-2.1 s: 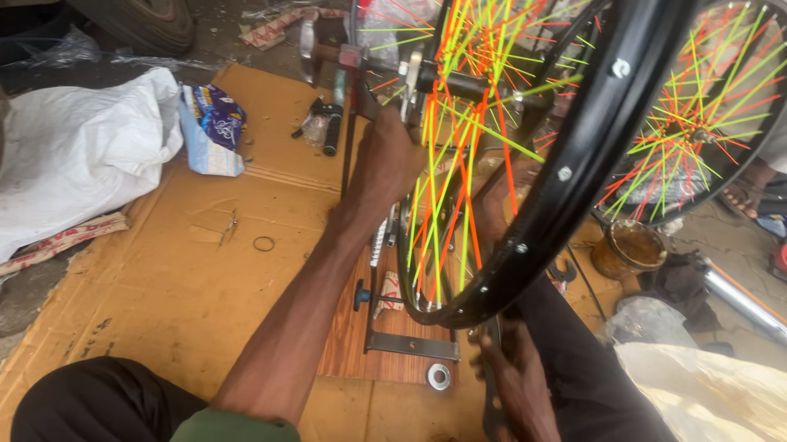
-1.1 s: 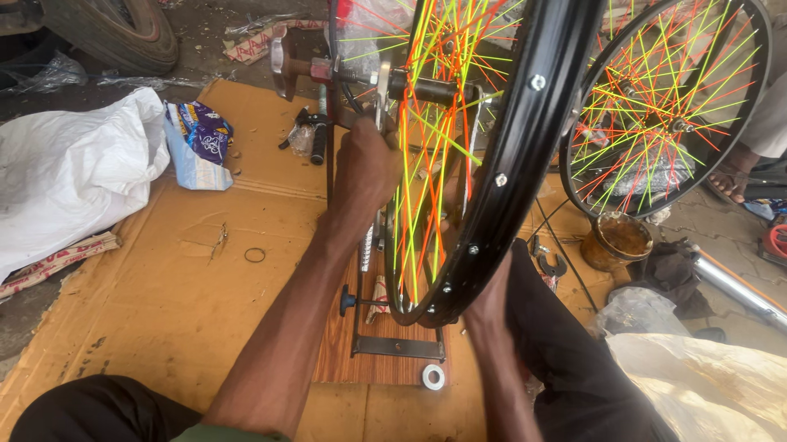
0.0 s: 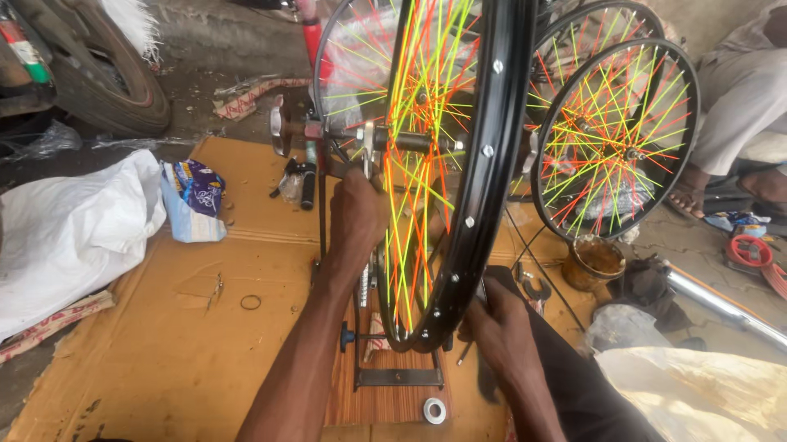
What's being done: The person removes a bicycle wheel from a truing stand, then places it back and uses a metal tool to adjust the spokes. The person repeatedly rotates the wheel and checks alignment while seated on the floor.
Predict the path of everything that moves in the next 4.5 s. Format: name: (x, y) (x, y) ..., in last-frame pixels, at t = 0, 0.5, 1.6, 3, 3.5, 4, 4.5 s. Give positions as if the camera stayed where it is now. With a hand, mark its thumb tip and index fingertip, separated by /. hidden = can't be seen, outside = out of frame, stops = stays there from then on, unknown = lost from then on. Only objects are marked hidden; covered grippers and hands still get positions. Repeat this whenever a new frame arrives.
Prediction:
silver slip-joint pliers: (366, 209) (365, 216) (345, 219) (337, 216) (343, 214) (342, 217) (308, 236)
flat dark steel spanner: (484, 331) (654, 328) (420, 355) (338, 311) (400, 264) (325, 321) (424, 370)
left hand: (375, 187)/(369, 189) (376, 189)/(367, 197) (357, 190)/(355, 193) (346, 193)/(345, 193) (356, 202)/(349, 200) (356, 194)/(347, 199) (331, 204)/(337, 207)
right hand: (465, 296)/(460, 299) (572, 271)/(582, 253) (432, 281)/(438, 258) (431, 233)/(435, 232) (453, 214)/(466, 219) (433, 232)/(441, 230) (447, 330)/(466, 357)

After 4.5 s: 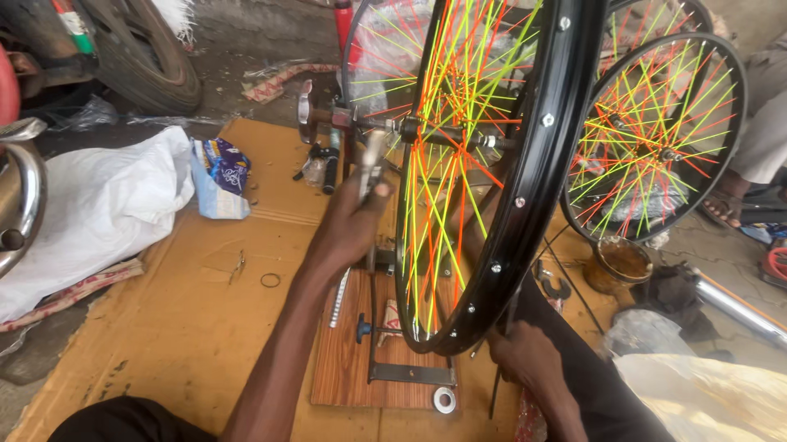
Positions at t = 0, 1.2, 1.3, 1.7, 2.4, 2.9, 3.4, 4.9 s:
silver slip-joint pliers: (357, 215) (312, 310) stops
flat dark steel spanner: (504, 350) (494, 371) stops
left hand: (385, 183)/(388, 188) (402, 301)/(426, 290) (364, 283)/(391, 283) (369, 313)/(369, 316) (320, 311)/(347, 362) (314, 223)/(300, 206) (335, 62)/(321, 76) (358, 74)/(328, 101)
right hand: (486, 323)/(501, 353) (425, 400)/(441, 374) (425, 401)/(442, 378) (422, 392)/(440, 374) (422, 392)/(439, 366) (561, 254)/(552, 263) (563, 121)/(544, 132) (559, 111)/(551, 105)

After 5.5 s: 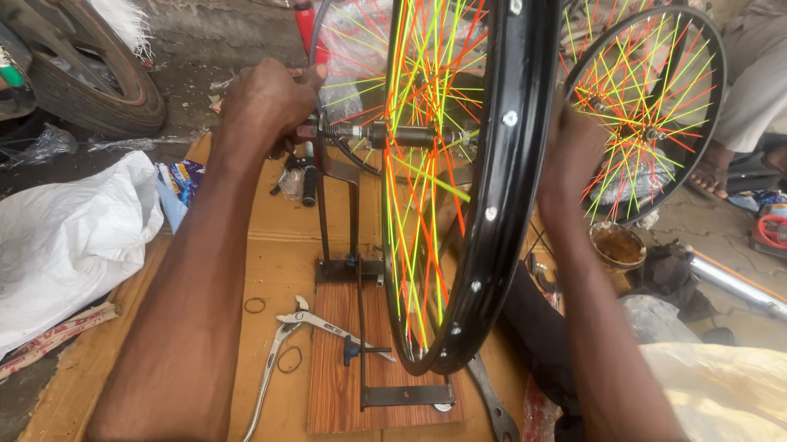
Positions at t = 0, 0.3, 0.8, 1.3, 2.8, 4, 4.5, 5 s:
black bicycle wheel with neon spokes: (413, 136) (413, 136) (413, 136) (413, 136) (415, 144) (365, 137) (357, 174) (392, 96)
left hand: (323, 69)/(296, 115) (320, 76)/(299, 107) (319, 101)/(303, 118) (325, 99)/(299, 122) (326, 103)/(302, 103) (309, 82)/(297, 91) stops
right hand: (550, 100)/(549, 131) (536, 116)/(530, 103) (500, 125)/(578, 75) (528, 74)/(602, 29) (569, 201)/(553, 185) (504, 139)/(539, 9) (436, 163)/(476, 105) (602, 221)/(654, 174)

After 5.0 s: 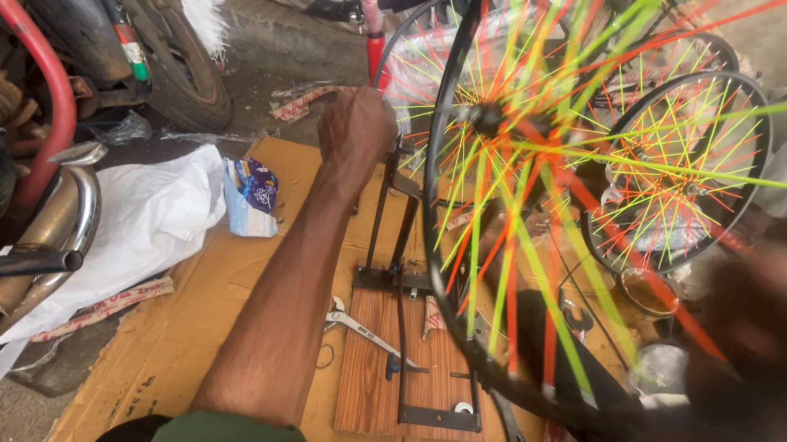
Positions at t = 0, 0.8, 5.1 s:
black bicycle wheel with neon spokes: (516, 125) hidden (168, 200)
black bicycle wheel with neon spokes: (473, 108) (473, 108) (536, 84)
left hand: (383, 102)/(375, 112) (189, 347)/(261, 321) (331, 364)/(317, 354)

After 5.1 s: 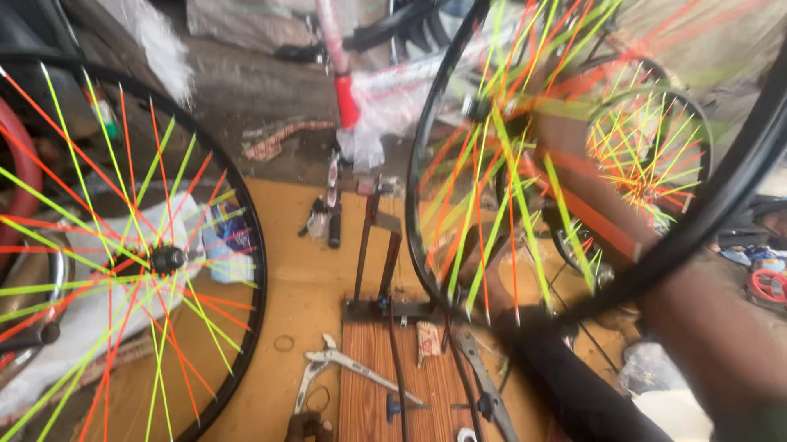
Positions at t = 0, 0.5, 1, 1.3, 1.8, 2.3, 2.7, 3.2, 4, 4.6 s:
black bicycle wheel with neon spokes: (507, 113) (474, 167) (457, 198) (455, 190) (449, 191) (454, 187) (450, 181) (452, 186) (455, 192) (457, 192)
right hand: (512, 145)/(519, 135) (495, 139)/(502, 132) (475, 166)/(478, 166) (472, 166)/(471, 159) (462, 166)/(467, 160) (459, 164)/(461, 153) (457, 199)/(459, 163) (555, 179)/(549, 160) (563, 216)/(559, 180) (564, 201)/(561, 171)

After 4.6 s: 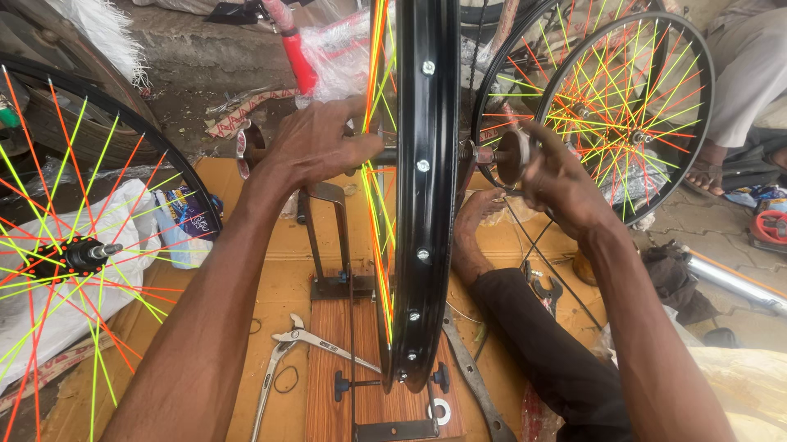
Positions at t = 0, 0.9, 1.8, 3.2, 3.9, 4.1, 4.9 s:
left hand: (371, 148)/(367, 131) (377, 147)/(356, 131) (381, 144)/(362, 121) (377, 152)/(369, 118) (381, 157)/(371, 110) (400, 165)/(372, 109) (328, 142)/(310, 112)
right hand: (526, 155)/(527, 121) (525, 149)/(526, 126) (536, 155)/(537, 122) (508, 120)/(497, 132) (486, 125)/(492, 149) (482, 137)/(488, 134) (489, 124)/(491, 143)

